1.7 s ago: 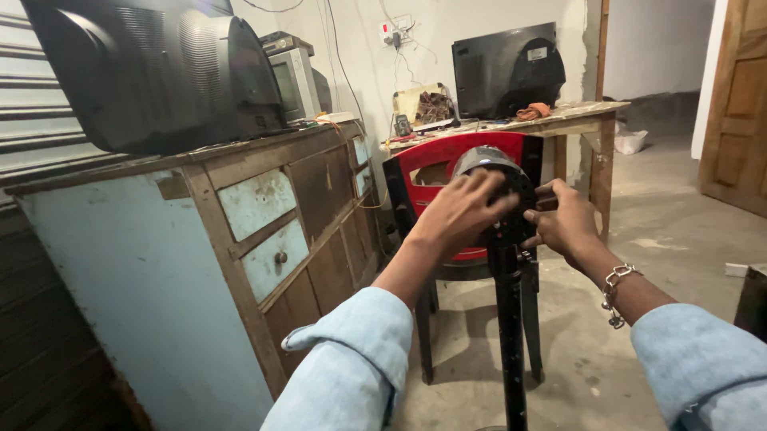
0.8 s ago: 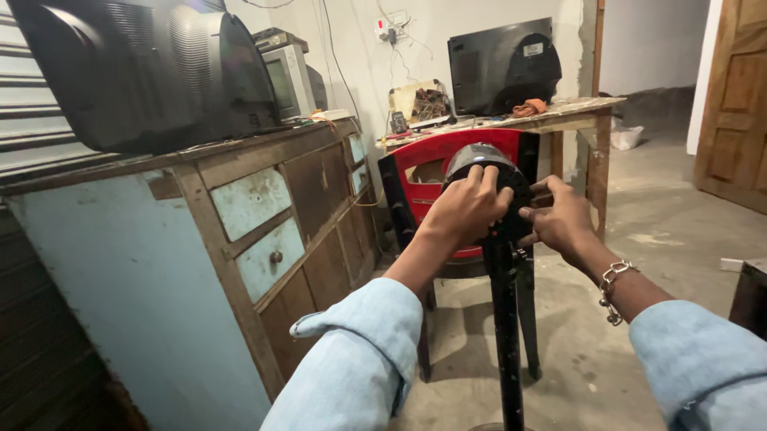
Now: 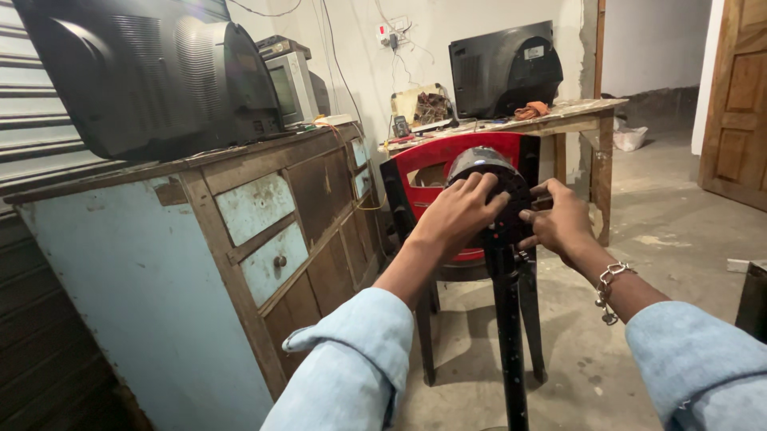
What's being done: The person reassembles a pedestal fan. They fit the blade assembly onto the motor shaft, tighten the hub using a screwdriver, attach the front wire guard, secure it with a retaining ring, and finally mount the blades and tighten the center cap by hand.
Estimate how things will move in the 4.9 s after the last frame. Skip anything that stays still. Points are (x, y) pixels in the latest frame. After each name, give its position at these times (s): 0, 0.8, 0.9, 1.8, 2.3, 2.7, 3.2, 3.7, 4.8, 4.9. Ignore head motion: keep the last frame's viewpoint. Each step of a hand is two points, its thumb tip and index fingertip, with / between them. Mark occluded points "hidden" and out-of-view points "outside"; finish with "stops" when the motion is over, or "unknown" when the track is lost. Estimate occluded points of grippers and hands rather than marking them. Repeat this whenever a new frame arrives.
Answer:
left hand: (491, 209)/(516, 172) (498, 215)/(497, 180) (501, 226)/(485, 181) (495, 215)/(494, 176) (500, 222)/(484, 183) (496, 223)/(493, 173) (494, 225)/(502, 181) (485, 227)/(508, 177) (486, 196)/(475, 184) (485, 202)/(473, 194)
right hand: (520, 211)/(525, 194) (518, 209)/(524, 191) (519, 210)/(525, 192) (519, 209)/(525, 190) (518, 209)/(524, 189) (515, 207)/(522, 188) (515, 207)/(520, 188) (516, 207)/(522, 187) (496, 204)/(502, 200) (497, 198)/(502, 187)

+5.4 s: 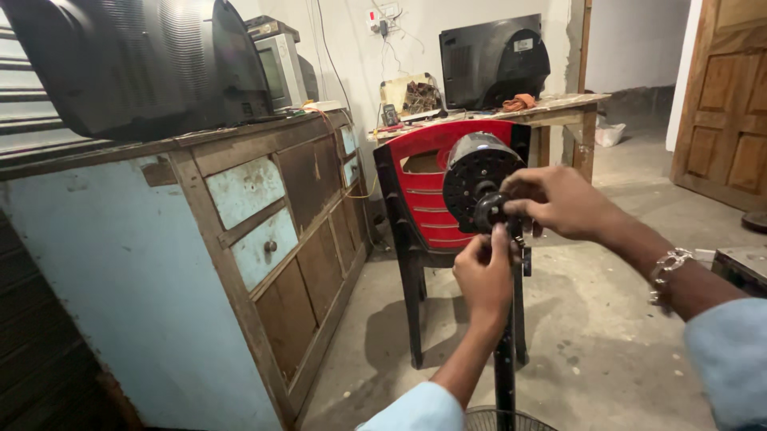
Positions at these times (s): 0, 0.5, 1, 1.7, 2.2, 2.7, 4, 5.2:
black plastic retaining ring: (491, 211) (527, 288) outside outside outside hidden hidden hidden
round black wire fan guard: hidden hidden outside outside outside outside (486, 219) (483, 186)
left hand: (501, 228)/(511, 245) (544, 307)/(537, 292) outside outside outside outside/(425, 358) (408, 200)/(368, 126) (427, 163)/(387, 103)
right hand: (501, 205)/(496, 193) (546, 294)/(544, 299) outside outside outside (694, 405)/(680, 418) (650, 112)/(643, 159) (609, 88)/(601, 129)

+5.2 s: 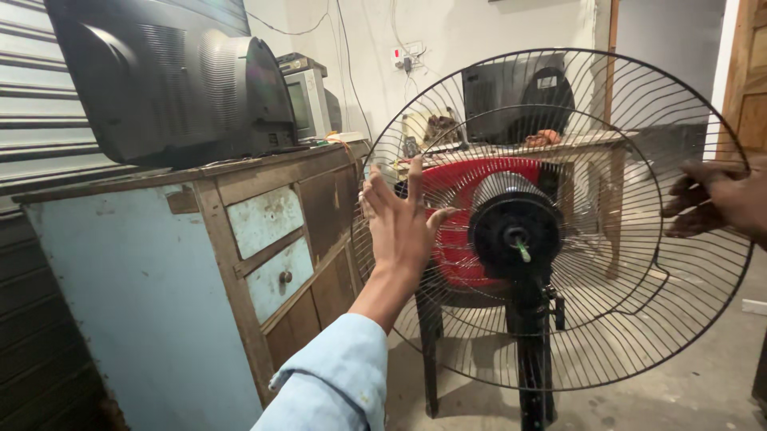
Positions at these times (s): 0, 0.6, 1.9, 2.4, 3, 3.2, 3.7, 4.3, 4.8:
black plastic retaining ring: hidden hidden outside outside outside (639, 351) (526, 259) (528, 242) (517, 231)
round black wire fan guard: (518, 235) (525, 235) hidden (528, 261) (522, 235) (523, 233) (522, 230) (520, 222) (517, 220)
left hand: (458, 207)/(419, 147) (519, 261)/(514, 229) unknown
right hand: (657, 138)/(647, 179) (659, 145)/(655, 175) outside unknown

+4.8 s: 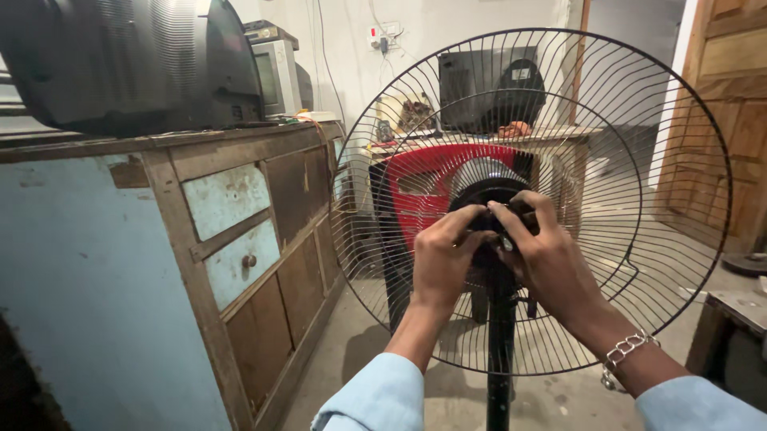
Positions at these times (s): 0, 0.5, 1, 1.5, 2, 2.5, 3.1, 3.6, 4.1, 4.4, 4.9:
left hand: (491, 232)/(483, 205) (450, 209)/(416, 122) (472, 209)/(464, 135) (474, 210)/(468, 149) (476, 211)/(470, 149) (482, 230)/(471, 151) (512, 260)/(462, 156) (510, 255)/(466, 157) (507, 256)/(466, 159) (507, 256)/(466, 160) (492, 254)/(465, 164)
right hand: (505, 252)/(498, 204) (503, 252)/(494, 210) (497, 246)/(505, 208) (485, 242)/(510, 203) (484, 240)/(521, 222) (503, 246)/(484, 211) (506, 249)/(508, 213) (502, 259)/(500, 211) (498, 264)/(504, 216) (516, 266)/(524, 227) (495, 257)/(505, 220)

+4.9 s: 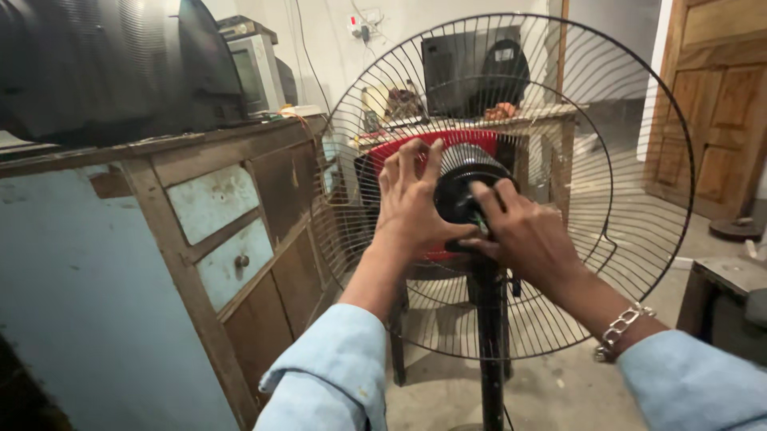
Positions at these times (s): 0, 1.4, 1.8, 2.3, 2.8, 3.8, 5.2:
left hand: (469, 232)/(436, 140) (483, 244)/(440, 144) (484, 249)/(439, 141) (475, 257)/(444, 137) (491, 249)/(449, 158) (476, 229)/(497, 181) (461, 233)/(483, 210)
right hand: (473, 235)/(481, 196) (471, 234)/(497, 202) (471, 238)/(503, 216) (483, 227)/(500, 206) (572, 170)/(591, 162) (477, 235)/(485, 229) (479, 237)/(484, 227)

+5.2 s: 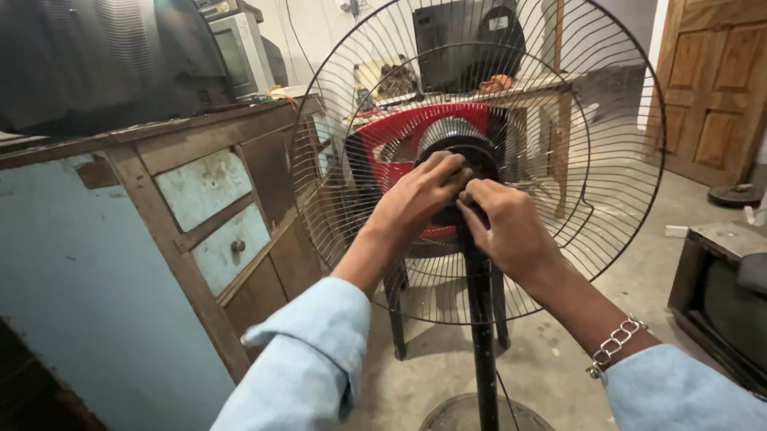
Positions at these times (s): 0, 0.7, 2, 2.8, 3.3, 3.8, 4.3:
left hand: (446, 206)/(466, 183) (457, 205)/(463, 156) (463, 196)/(499, 158) (468, 212)/(456, 154) (461, 198)/(476, 181) (463, 200)/(444, 161) (468, 190)/(485, 177)

